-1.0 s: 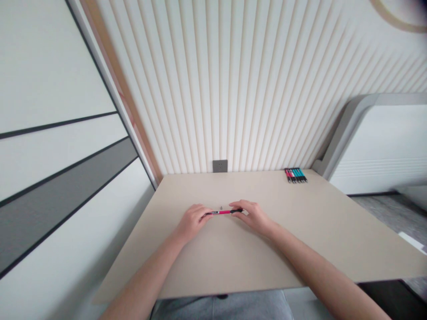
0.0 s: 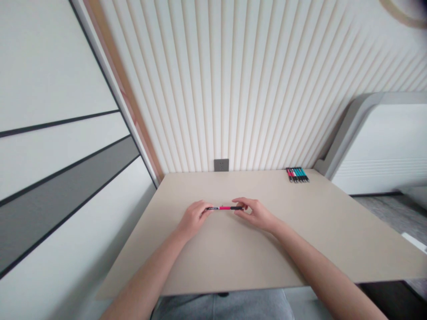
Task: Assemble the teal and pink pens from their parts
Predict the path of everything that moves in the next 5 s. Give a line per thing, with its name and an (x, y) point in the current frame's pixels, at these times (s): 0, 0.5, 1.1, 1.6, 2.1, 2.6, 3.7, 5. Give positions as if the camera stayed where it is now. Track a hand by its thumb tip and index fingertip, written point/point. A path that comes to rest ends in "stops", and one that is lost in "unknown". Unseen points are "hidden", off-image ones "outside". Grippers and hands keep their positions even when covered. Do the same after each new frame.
pink pen with black grip: (224, 208) (223, 207) (223, 208) (224, 207) (214, 202) (217, 201) (220, 204) (220, 207)
small silver pen tip cone: (222, 205) (222, 205) (222, 205) (222, 205) (222, 205) hidden (238, 203) hidden
left hand: (212, 211)/(213, 210) (211, 210)/(212, 209) (211, 210)/(212, 208) (210, 210)/(212, 208) (203, 204)/(204, 202) (205, 206)/(205, 204) (207, 208)/(208, 206) (208, 209)/(209, 208)
right hand: (236, 212)/(232, 205) (238, 210)/(235, 206) (237, 212)/(235, 206) (237, 211)/(234, 208) (233, 211)/(229, 199) (223, 211)/(221, 208) (238, 204)/(237, 203) (237, 208)/(237, 217)

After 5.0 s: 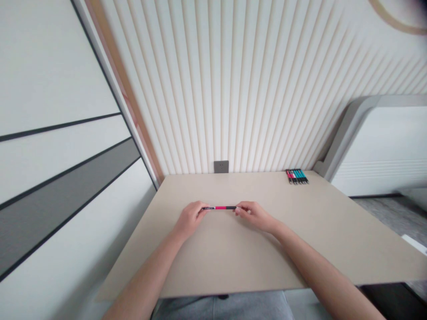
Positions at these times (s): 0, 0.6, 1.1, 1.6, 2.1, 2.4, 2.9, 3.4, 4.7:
right hand: (237, 210)/(236, 218) (238, 208)/(235, 204) (238, 207)/(236, 207) (239, 207)/(239, 214) (238, 208)/(237, 208) (239, 208)/(238, 210) (236, 210)/(234, 210) (238, 206)/(236, 206) (239, 206)/(237, 205)

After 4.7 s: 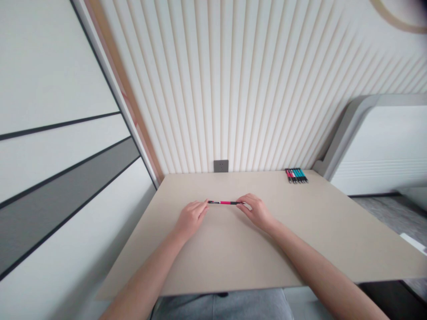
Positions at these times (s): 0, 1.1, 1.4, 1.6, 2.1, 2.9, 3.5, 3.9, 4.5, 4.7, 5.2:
pink pen with black grip: (224, 203) (224, 202) (223, 201) (224, 204) (223, 205) (273, 179) (286, 174) stops
left hand: (208, 209)/(212, 202) (207, 209)/(211, 200) (205, 207)/(209, 198) (206, 209)/(211, 202) (206, 207)/(206, 206) (205, 208)/(207, 209) (205, 208)/(207, 213) stops
right hand: (239, 205)/(237, 204) (238, 205)/(237, 204) (238, 205)/(236, 204) (238, 206)/(236, 205) (237, 208)/(235, 206) (276, 185)/(275, 184) (289, 179)/(292, 181) (287, 179)/(290, 181) (287, 180)/(288, 181) (291, 179)/(291, 182) (291, 180)/(292, 183)

